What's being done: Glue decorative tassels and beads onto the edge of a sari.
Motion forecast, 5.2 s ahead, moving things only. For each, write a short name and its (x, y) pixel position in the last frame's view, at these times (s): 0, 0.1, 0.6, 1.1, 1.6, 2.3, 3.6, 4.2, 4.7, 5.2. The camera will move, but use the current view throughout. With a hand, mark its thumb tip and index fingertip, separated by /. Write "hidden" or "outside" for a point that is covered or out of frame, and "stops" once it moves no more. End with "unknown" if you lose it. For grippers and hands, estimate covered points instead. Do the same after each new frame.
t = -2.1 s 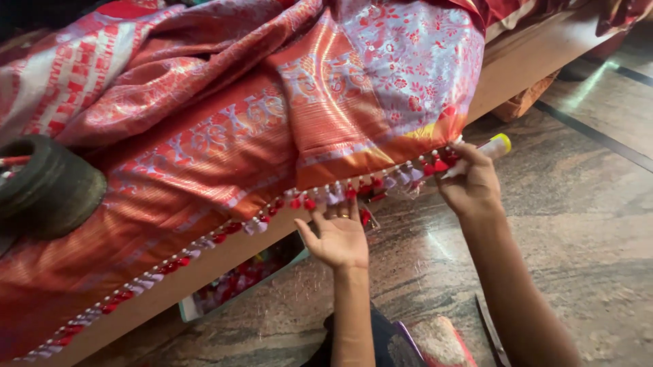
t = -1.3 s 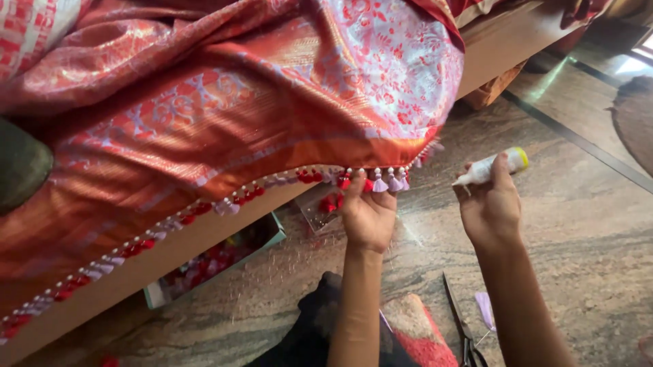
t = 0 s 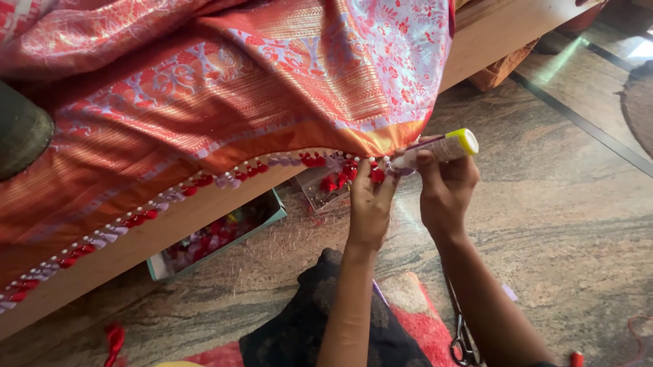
white glue bottle with yellow base: (437, 150) (434, 150) (450, 147) (449, 148) (429, 152) (447, 149) (411, 167) (469, 176) (475, 169) (437, 155)
red and lilac sari with tassel trim: (240, 97) (241, 96) (244, 95) (242, 97) (242, 97) (250, 97) (246, 90) (251, 86) (235, 94) (237, 90)
left hand: (394, 170)/(392, 150) (396, 170)/(394, 150) (396, 177)/(391, 151) (396, 173)/(379, 150) (401, 167)/(385, 158) (399, 178)/(371, 149) (373, 183)/(343, 153) (357, 178)/(389, 164) (357, 181)/(371, 158) (394, 179)/(387, 156)
right hand: (424, 150)/(425, 143) (422, 151)/(424, 143) (433, 148)/(441, 142) (432, 149)/(437, 142) (408, 156)/(414, 153) (436, 148)/(437, 145) (408, 148)/(406, 154) (449, 161)/(449, 159) (486, 165)/(468, 161) (426, 158)/(427, 152)

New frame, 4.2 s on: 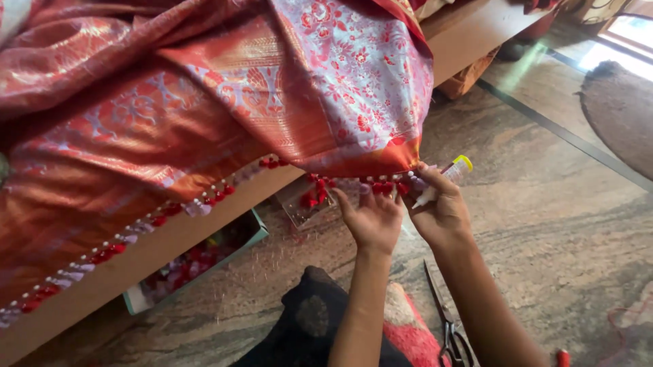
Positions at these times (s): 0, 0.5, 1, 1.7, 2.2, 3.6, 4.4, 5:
white glue bottle with yellow base: (443, 181) (448, 175) (410, 164) (402, 169) (419, 163) (420, 170) (398, 148) (385, 163)
red and lilac sari with tassel trim: (225, 107) (208, 117) (210, 113) (212, 111) (216, 109) (219, 109) (208, 115) (205, 118)
left hand: (337, 191)/(367, 174) (336, 194)/(348, 170) (371, 189)/(363, 168) (373, 188)/(371, 172) (365, 191)/(362, 171) (362, 194)/(359, 174) (279, 192)/(289, 152) (349, 188)/(326, 166)
right hand: (423, 168)/(423, 167) (457, 170)/(441, 167) (400, 167)/(401, 162) (386, 174)/(392, 165) (402, 168)/(404, 165) (402, 172)/(409, 166) (391, 151)/(386, 147) (375, 165)/(370, 163)

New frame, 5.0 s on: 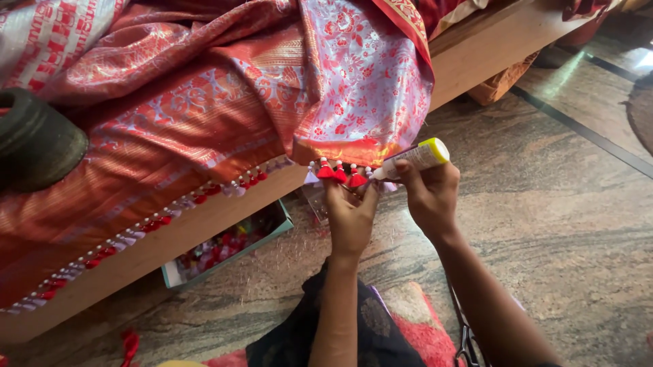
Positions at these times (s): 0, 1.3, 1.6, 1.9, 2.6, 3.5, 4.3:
white glue bottle with yellow base: (412, 160) (432, 169) (433, 170) (434, 171) (445, 162) (426, 165) (416, 179)
left hand: (375, 183)/(354, 161) (378, 185)/(363, 173) (378, 186)/(363, 171) (380, 187)/(365, 175) (368, 184)/(323, 154) (369, 192)/(343, 167) (369, 194)/(321, 168)
right hand: (403, 162)/(397, 159) (414, 171)/(416, 167) (414, 172)/(417, 169) (414, 173)/(419, 166) (437, 161)/(432, 160) (417, 164)/(411, 163) (397, 180)/(403, 177)

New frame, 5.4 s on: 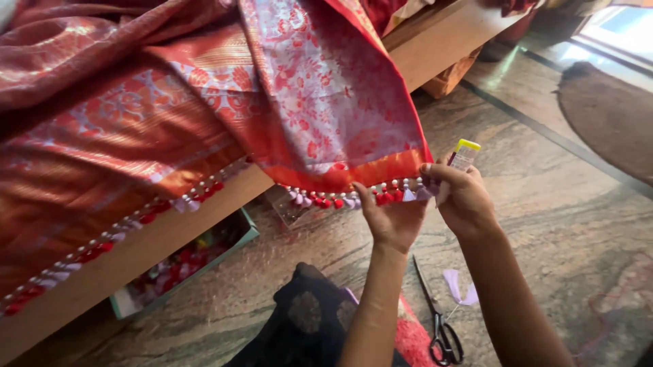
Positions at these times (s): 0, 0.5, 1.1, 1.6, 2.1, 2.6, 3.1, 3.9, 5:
white glue bottle with yellow base: (459, 163) (457, 152) (428, 167) (428, 168) (429, 168) (433, 166) (438, 166) (442, 164) (454, 163)
left hand: (356, 185)/(395, 158) (376, 172)/(385, 167) (401, 183)/(403, 164) (400, 183)/(401, 165) (400, 183)/(400, 166) (399, 184)/(402, 169) (400, 187)/(399, 171) (398, 188)/(397, 171) (393, 187)/(394, 169)
right hand: (431, 167)/(442, 169) (460, 151)/(448, 153) (415, 173)/(423, 164) (412, 174)/(421, 164) (414, 171)/(423, 163) (416, 169)/(427, 163) (421, 170)/(434, 167) (425, 167)/(439, 163) (438, 164)/(451, 153)

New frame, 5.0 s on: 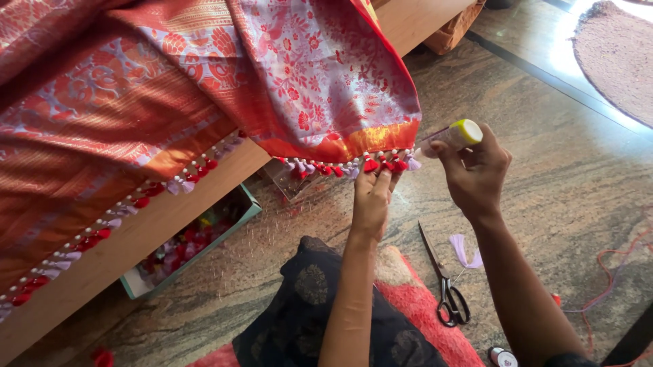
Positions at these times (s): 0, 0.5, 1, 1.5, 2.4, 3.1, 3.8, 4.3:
white glue bottle with yellow base: (452, 139) (452, 139) (471, 136) (450, 141) (439, 144) (437, 145) (425, 149) (423, 150)
left hand: (387, 166)/(388, 147) (386, 167)/(387, 147) (382, 167)/(372, 157) (399, 169)/(383, 153) (406, 170)/(397, 168) stops
right hand: (435, 140)/(449, 128) (437, 140)/(451, 130) (468, 131)/(467, 129) (444, 141)/(452, 132) (420, 145)/(434, 139) (415, 148)/(431, 140) (406, 153)/(418, 146) (405, 153)/(416, 144)

